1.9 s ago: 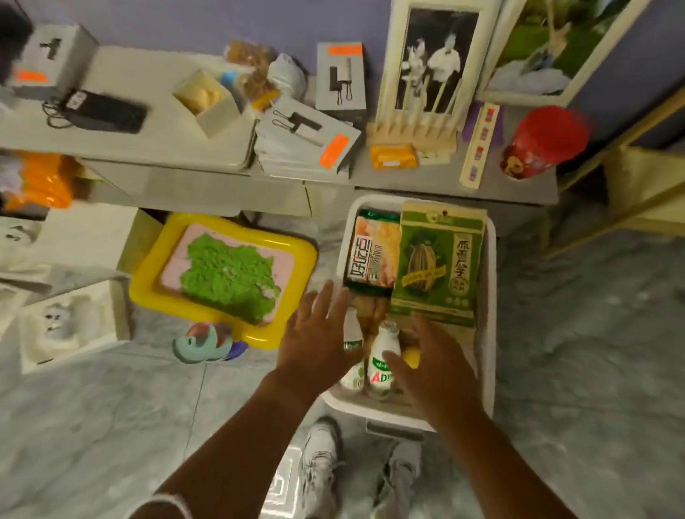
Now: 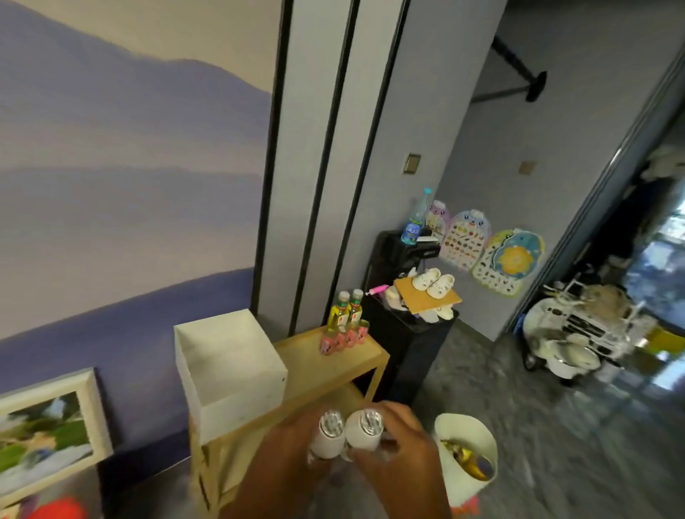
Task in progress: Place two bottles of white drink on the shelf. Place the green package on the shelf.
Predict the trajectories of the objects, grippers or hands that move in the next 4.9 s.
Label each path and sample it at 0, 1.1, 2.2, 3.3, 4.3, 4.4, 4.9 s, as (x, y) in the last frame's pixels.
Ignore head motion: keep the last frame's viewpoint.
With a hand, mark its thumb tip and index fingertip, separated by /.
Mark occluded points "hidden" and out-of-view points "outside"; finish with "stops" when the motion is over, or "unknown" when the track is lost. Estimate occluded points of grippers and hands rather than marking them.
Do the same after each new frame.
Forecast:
small white drink bottle: (329, 434) (368, 332) (360, 336) stops
small white drink bottle: (364, 430) (379, 329) (372, 331) stops
left hand: (337, 461)/(334, 422) (375, 339)/(368, 322) (365, 285)/(351, 278) unknown
right hand: (352, 452)/(360, 413) (376, 338)/(375, 323) (373, 280)/(364, 274) outside outside outside outside

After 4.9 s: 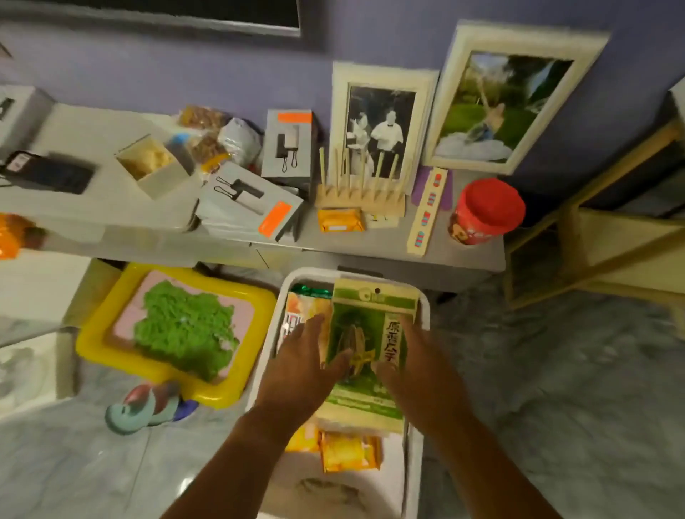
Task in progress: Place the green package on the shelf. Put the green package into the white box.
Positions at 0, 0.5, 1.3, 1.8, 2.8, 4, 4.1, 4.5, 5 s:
green sunflower seed bag: (368, 348) (383, 329) hidden outside outside outside stops
left hand: (350, 351)/(323, 315) (379, 359)/(342, 298) unknown
right hand: (373, 362)/(392, 322) (376, 380)/(420, 308) unknown

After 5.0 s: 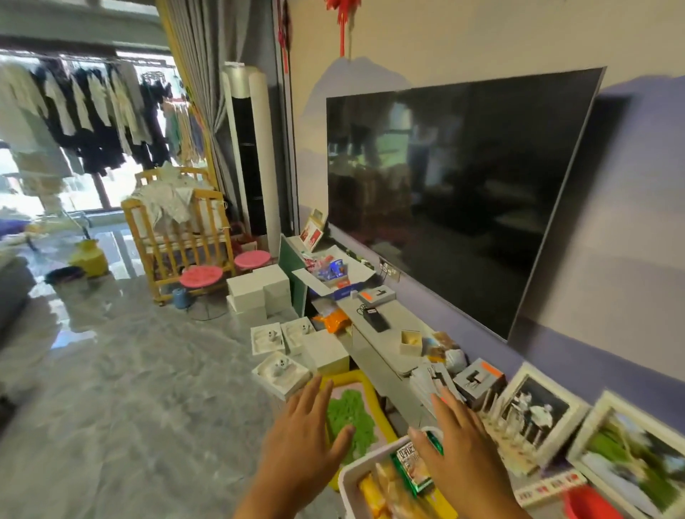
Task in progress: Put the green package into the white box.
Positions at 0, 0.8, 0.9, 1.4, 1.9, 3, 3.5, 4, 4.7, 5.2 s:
green-edged biscuit package: (415, 463) (415, 463) (415, 463) (424, 466) (425, 470) hidden hidden outside outside outside
left hand: (356, 419)/(330, 370) (418, 364)/(421, 344) (417, 379)/(421, 360) (411, 461)/(419, 434) (409, 472)/(417, 440) unknown
right hand: (413, 429)/(430, 390) (442, 417)/(477, 414) (437, 423)/(468, 429) (411, 475)/(439, 464) (416, 460)/(429, 468) unknown

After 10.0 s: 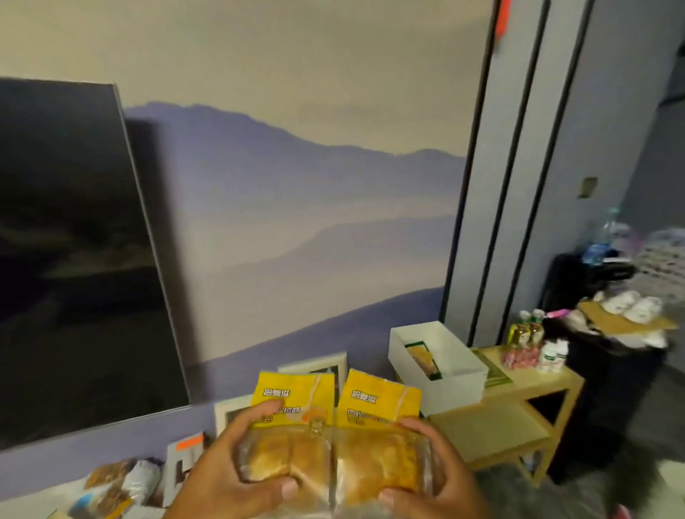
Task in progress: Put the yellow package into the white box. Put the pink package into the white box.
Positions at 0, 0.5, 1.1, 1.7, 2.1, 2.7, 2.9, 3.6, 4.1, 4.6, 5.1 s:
yellow and clear bread packet: (290, 441) hidden hidden (417, 367) (410, 377) (421, 356) (424, 362) stops
yellow and clear bread packet: (378, 443) hidden hidden (443, 349) (435, 350) (438, 355) (443, 363) stops

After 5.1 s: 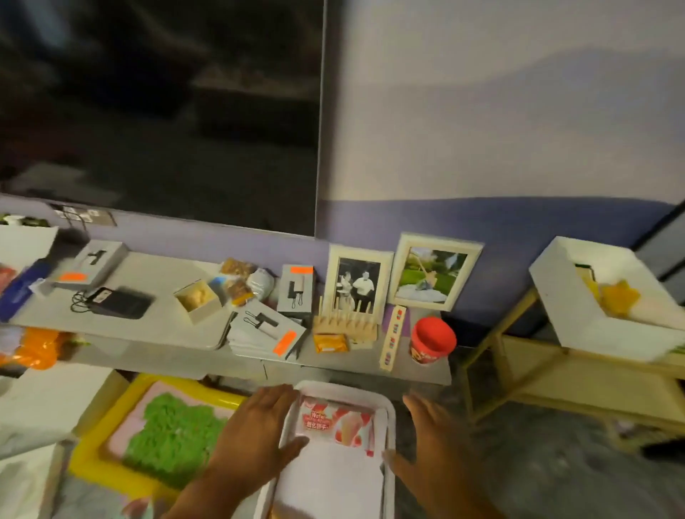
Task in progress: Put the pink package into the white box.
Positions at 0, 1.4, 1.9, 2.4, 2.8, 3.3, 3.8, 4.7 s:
pink wafer biscuit package: (335, 424) (550, 345) outside outside outside (631, 256) (602, 272) outside
left hand: (307, 448)/(298, 405) (504, 383)/(537, 266) unknown
right hand: (378, 434)/(406, 381) (570, 420)/(641, 336) outside outside outside (653, 258)/(659, 255) (629, 272)/(630, 264) outside

